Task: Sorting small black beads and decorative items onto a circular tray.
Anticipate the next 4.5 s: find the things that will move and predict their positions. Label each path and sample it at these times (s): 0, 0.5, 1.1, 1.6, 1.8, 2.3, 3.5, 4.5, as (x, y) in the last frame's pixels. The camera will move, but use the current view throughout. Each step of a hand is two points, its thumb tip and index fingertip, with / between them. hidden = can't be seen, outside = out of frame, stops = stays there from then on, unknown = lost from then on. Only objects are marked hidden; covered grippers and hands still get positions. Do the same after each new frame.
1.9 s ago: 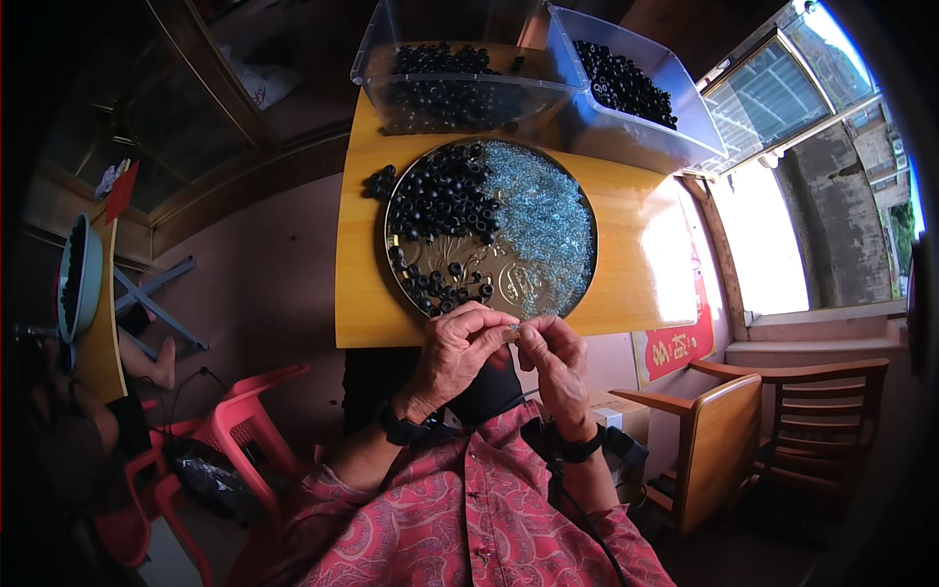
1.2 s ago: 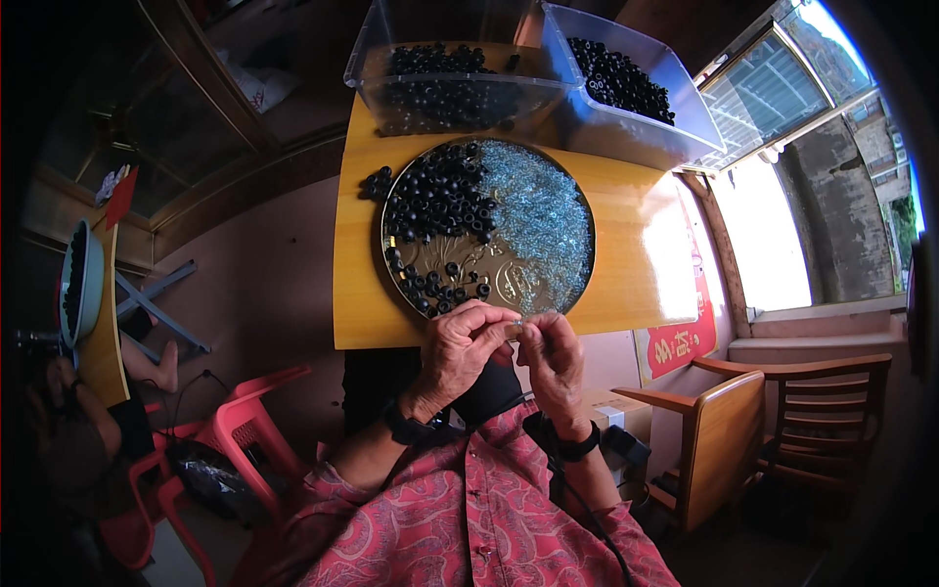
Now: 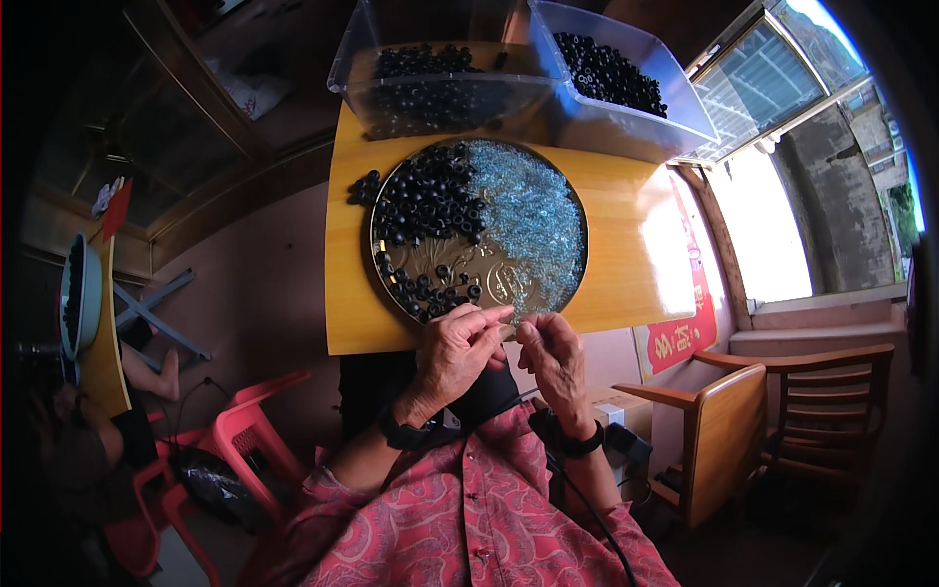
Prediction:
black hollow bead: hidden hidden hidden hidden hidden hidden (465, 353) (426, 340)
left hand: (501, 327)/(509, 310) (499, 336)/(503, 327) (503, 325)/(506, 322) (500, 323)/(499, 313) (501, 324)/(499, 316) (486, 329)/(492, 321) (453, 350)/(467, 341) (411, 336)/(430, 324)
right hand: (523, 325)/(521, 329) (514, 338)/(512, 343) (521, 334)/(526, 331) (529, 333)/(536, 327) (530, 332)/(535, 328) (531, 331)/(536, 328) (478, 360)/(482, 353) (475, 276)/(481, 269)

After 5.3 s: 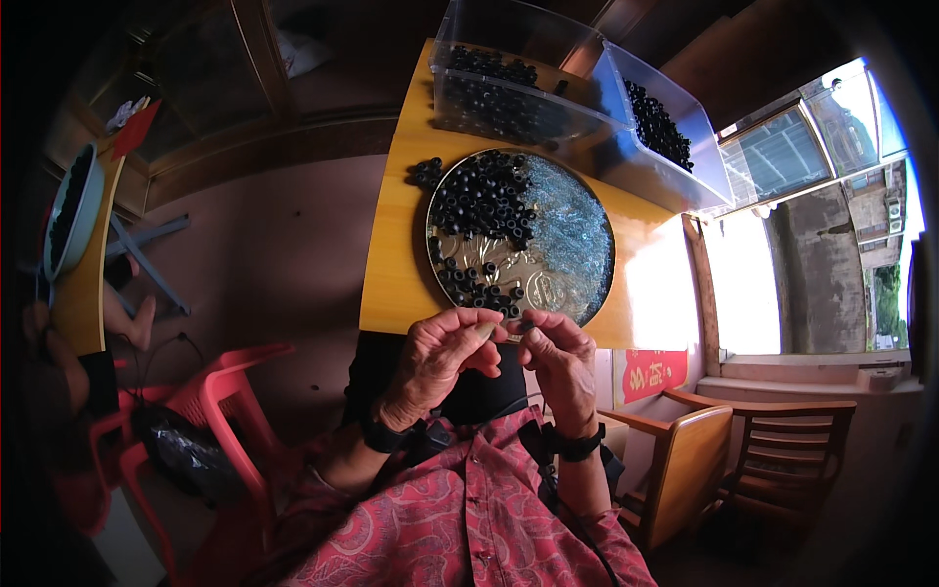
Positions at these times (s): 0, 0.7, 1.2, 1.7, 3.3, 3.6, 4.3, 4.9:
black hollow bead: (488, 332) (503, 335) (505, 334) (507, 336) (512, 343) stops
right hand: (532, 331)/(526, 315) (529, 346)/(531, 329) (517, 347)/(522, 333) (517, 351)/(523, 330) (523, 349)/(528, 334) (523, 350)/(527, 335) (520, 352)/(527, 345) (514, 360)/(524, 348)

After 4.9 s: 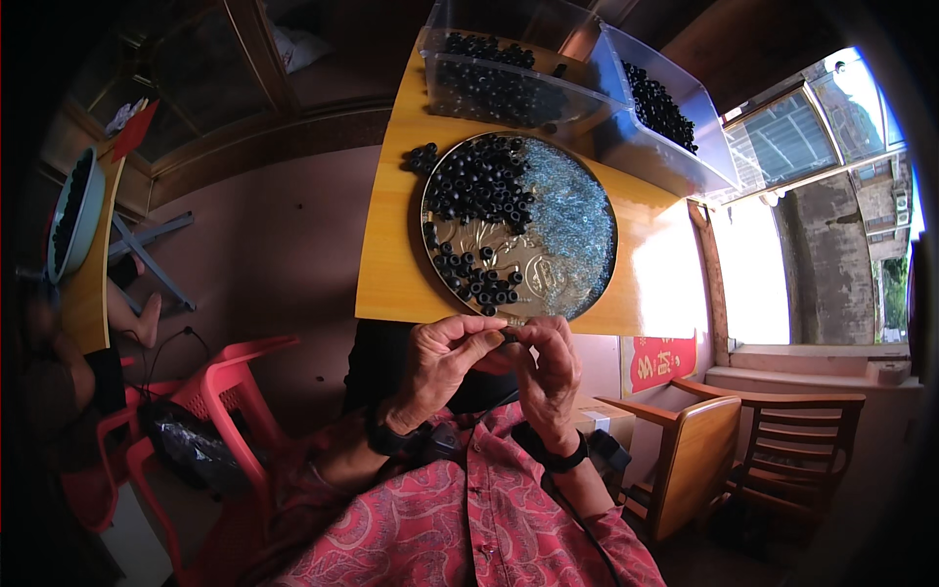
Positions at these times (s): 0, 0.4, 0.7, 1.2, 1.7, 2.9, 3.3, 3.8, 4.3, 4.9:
black hollow bead: (508, 335) (500, 340) (500, 341) (501, 343) (481, 335) (511, 356) (515, 351) (517, 350) (511, 352) (501, 348)
left hand: (495, 333)/(505, 322) (493, 334)/(501, 316) (505, 343)/(504, 322) (490, 338)/(503, 331) (467, 323)/(491, 321) (498, 363)/(508, 340) (502, 362)/(507, 340) (509, 365)/(510, 341) (504, 360)/(506, 335) (492, 348)/(501, 337)
right hand: (513, 346)/(522, 334) (511, 350)/(519, 338) (506, 356)/(513, 341) (510, 356)/(512, 344) (497, 345)/(495, 324) (512, 365)/(521, 351) (516, 358)/(525, 348) (518, 360)/(523, 349) (510, 361)/(520, 349) (505, 365)/(511, 347)

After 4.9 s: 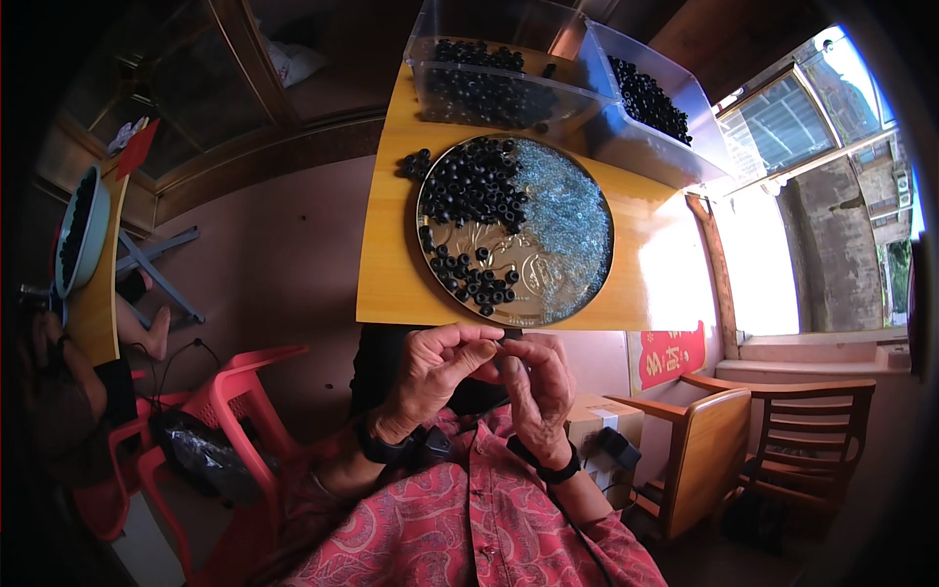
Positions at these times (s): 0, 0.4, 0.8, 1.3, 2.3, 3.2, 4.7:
black hollow bead: (499, 346) (490, 348) (484, 346) (478, 342) (500, 355) (496, 354) (496, 364)
left hand: (489, 346)/(499, 335) (478, 357)/(498, 331) (471, 350)/(487, 329) (461, 338)/(482, 319) (486, 363)/(495, 336) (488, 367)/(497, 341) (486, 356)/(489, 331)
right hand: (503, 363)/(508, 345) (459, 358)/(475, 317) (450, 354)/(467, 318) (470, 368)/(495, 322) (504, 368)/(513, 349) (502, 368)/(512, 354) (492, 388)/(491, 352)

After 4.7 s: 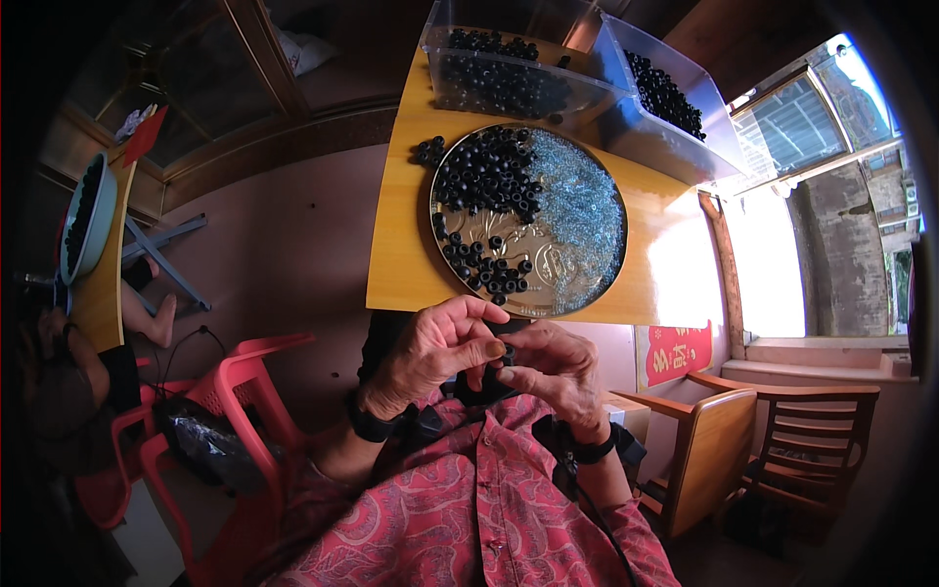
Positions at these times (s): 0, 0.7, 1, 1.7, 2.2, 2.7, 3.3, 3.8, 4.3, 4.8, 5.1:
black hollow bead: hidden hidden hidden hidden hidden hidden hidden hidden (511, 273) (508, 289) (513, 297)
left hand: (499, 345)/(501, 320) (507, 399)/(526, 336) (508, 395)/(522, 323) (499, 304)/(506, 291) (526, 63)/(524, 74) (490, 179)/(492, 180) (466, 242)/(465, 235) (497, 258)/(497, 256) (495, 262)/(514, 259) (495, 287)/(511, 271) (502, 296)/(517, 279)
right hand: (503, 378)/(503, 342) (500, 375)/(511, 345) (503, 371)/(512, 337) (516, 349)/(529, 311) (541, 349)/(550, 322) (545, 319)/(549, 305) (542, 301)/(540, 292) (546, 305)/(547, 299) (543, 311)/(553, 296) (535, 318)/(546, 298) (531, 317)/(542, 295)

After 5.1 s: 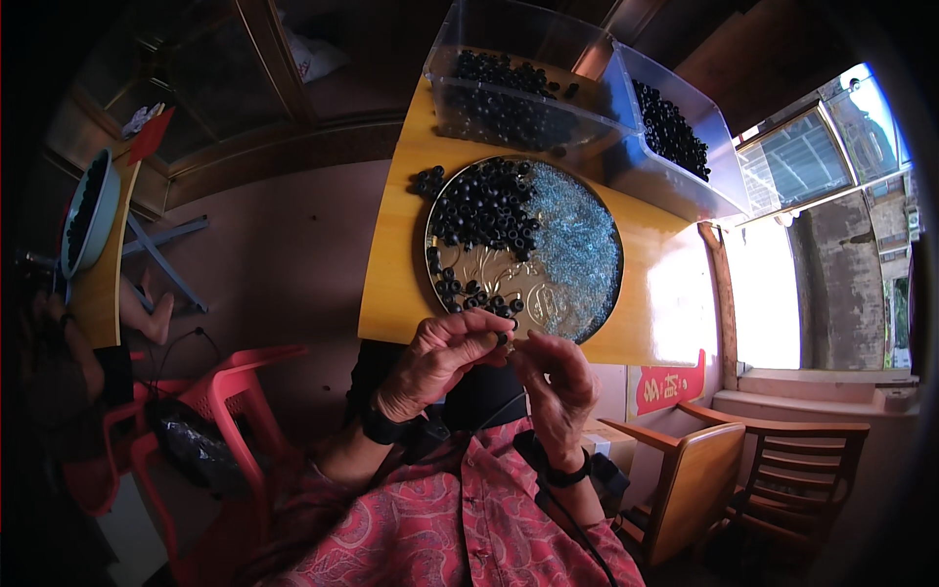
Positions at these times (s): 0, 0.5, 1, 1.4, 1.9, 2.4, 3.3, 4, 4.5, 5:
black hollow bead: (502, 339) (502, 351) (491, 357) (483, 356) (471, 349) (463, 349) (470, 341) (488, 344) (490, 354) (486, 353)
left hand: (491, 338)/(507, 322) (495, 351)/(509, 342) (479, 347)/(496, 344) (475, 351)/(491, 344) (458, 344)/(476, 337) (451, 344)/(468, 336) (453, 339)/(474, 322) (473, 343)/(490, 325) (477, 351)/(494, 336) (470, 347)/(490, 336)
right hand: (519, 359)/(531, 338) (514, 363)/(524, 336) (501, 362)/(505, 335) (493, 356)/(495, 335) (500, 286)/(481, 254) (506, 269)/(501, 254) (500, 312)/(500, 301) (498, 341)/(497, 321) (501, 346)/(501, 332) (515, 355)/(512, 338)

